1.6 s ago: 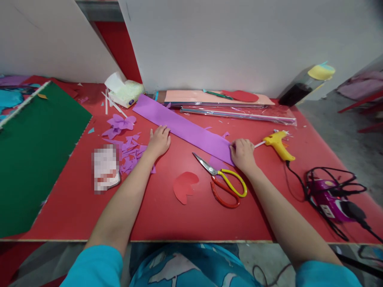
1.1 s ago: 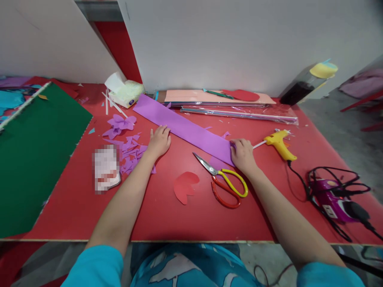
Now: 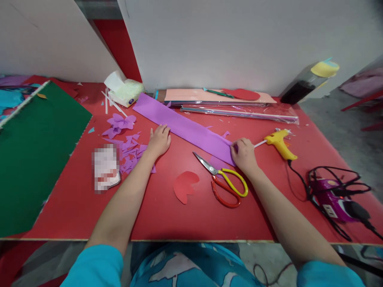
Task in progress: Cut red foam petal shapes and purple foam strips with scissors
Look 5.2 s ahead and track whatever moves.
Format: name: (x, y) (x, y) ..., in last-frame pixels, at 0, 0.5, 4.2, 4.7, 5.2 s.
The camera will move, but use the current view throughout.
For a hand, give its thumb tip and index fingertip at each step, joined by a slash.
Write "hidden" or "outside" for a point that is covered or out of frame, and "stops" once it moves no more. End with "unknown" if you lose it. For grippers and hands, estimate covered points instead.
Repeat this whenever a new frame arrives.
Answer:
purple foam sheet: (186, 129) (186, 130) (187, 136) (191, 145) (195, 142)
red and yellow scissors: (218, 174) (218, 174) hidden (221, 115) (235, 89)
left hand: (169, 136)/(171, 129) (174, 137)/(173, 119) (181, 156)/(183, 153) (175, 152)/(169, 156) (185, 138)/(184, 149)
right hand: (233, 145)/(231, 147) (224, 157)/(218, 159) unknown

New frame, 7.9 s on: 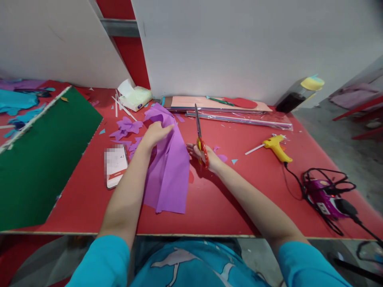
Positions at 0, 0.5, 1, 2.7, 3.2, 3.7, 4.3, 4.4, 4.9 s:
purple foam sheet: (169, 159) (187, 160) (195, 160) (178, 149) (174, 148) (175, 148) (178, 147) stops
red and yellow scissors: (200, 141) hidden hidden (217, 160) (243, 169) (251, 192) (268, 211) (269, 211) (252, 203)
left hand: (173, 125)/(164, 126) (178, 121)/(182, 124) (181, 138)/(183, 134) (188, 135)/(191, 135) (193, 145)/(197, 144) (211, 161)/(212, 162) (208, 150)/(209, 152) stops

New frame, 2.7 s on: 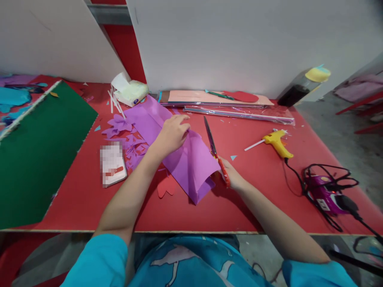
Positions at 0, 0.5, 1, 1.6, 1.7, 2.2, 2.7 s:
red and yellow scissors: (215, 157) (242, 166) (250, 189) (267, 208) (268, 208) (251, 200) (246, 196)
left hand: (185, 131)/(188, 131) (191, 142)/(195, 140) (209, 158)/(210, 159) (206, 147)/(207, 149) (206, 146)/(207, 149) (208, 147)/(208, 149) (208, 145)/(210, 147)
right hand: (209, 161)/(209, 165) (238, 171)/(237, 178) (252, 202)/(246, 190) (265, 227)/(265, 212) (267, 227)/(268, 218) (246, 211)/(253, 202) (241, 204)/(246, 206)

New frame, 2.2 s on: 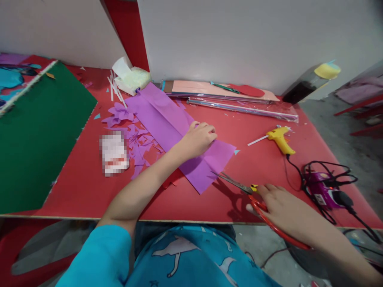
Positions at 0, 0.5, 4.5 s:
left hand: (212, 139)/(212, 141) (212, 137)/(215, 140) (211, 179)/(211, 183)
right hand: (247, 203)/(254, 194) (243, 196)/(247, 198) unknown

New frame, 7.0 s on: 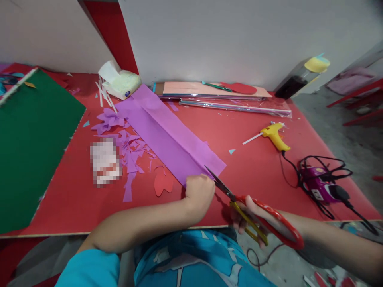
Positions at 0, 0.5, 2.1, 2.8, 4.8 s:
red and yellow scissors: (233, 198) (237, 200) (230, 193) (220, 183) (220, 186)
right hand: (240, 195)/(235, 223) (245, 198)/(245, 223) (236, 190)/(236, 219) (223, 179)/(217, 204) (225, 188)/(228, 209)

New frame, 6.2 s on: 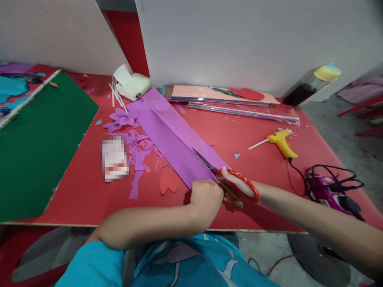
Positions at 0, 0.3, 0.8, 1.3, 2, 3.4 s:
red and yellow scissors: (217, 173) (218, 174) (218, 173) (218, 173) (218, 172) (209, 162)
right hand: (221, 166)/(225, 194) (222, 164)/(225, 191) (219, 169)/(226, 188) (218, 171)/(227, 187) (218, 178)/(230, 190) (209, 155)/(216, 181)

